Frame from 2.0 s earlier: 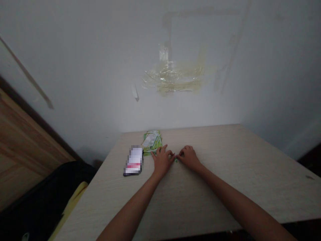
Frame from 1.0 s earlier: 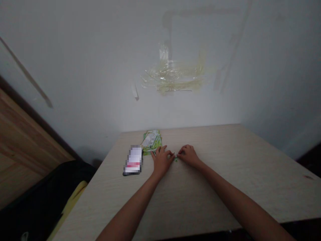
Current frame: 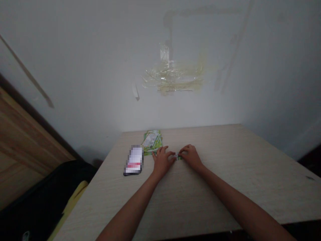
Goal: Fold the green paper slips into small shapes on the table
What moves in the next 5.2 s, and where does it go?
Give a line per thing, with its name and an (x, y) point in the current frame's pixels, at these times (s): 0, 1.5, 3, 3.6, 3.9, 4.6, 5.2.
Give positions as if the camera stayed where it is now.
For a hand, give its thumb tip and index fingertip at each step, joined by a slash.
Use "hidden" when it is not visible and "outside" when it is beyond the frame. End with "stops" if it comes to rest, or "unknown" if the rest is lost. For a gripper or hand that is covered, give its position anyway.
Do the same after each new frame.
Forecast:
right hand: (180, 153)/(179, 153) (178, 156)/(177, 155) (178, 154)/(176, 153) (177, 157)/(177, 156) (177, 156)/(176, 156) (177, 158)/(177, 158) (178, 161)/(177, 160)

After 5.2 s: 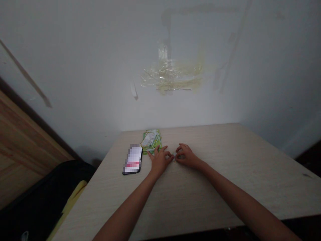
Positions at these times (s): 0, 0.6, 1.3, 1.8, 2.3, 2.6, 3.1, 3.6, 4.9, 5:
right hand: (176, 160)/(176, 159) (177, 163)/(177, 162) (177, 158)/(177, 158) (177, 162)/(176, 161) (177, 160)/(177, 160) (177, 159)/(176, 158) (176, 155)/(176, 155) (176, 153)/(175, 153) (176, 157)/(175, 154) (176, 157)/(175, 154)

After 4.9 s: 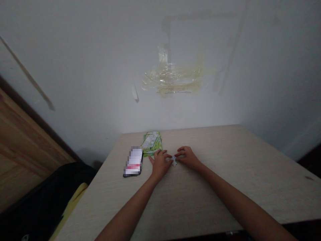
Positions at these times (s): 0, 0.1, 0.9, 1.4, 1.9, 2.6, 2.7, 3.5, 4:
small folded green paper slip: (175, 161) (175, 161) (176, 160) (177, 160) (177, 159) (178, 152) (174, 154) (176, 158) (175, 159)
left hand: (172, 160)/(172, 158) (172, 160)/(172, 158) (172, 159)/(172, 156) (173, 160)/(173, 156) (172, 157)/(171, 157) (170, 156)/(169, 152) (170, 156)/(170, 153) (172, 160)/(173, 155) (173, 162)/(174, 156)

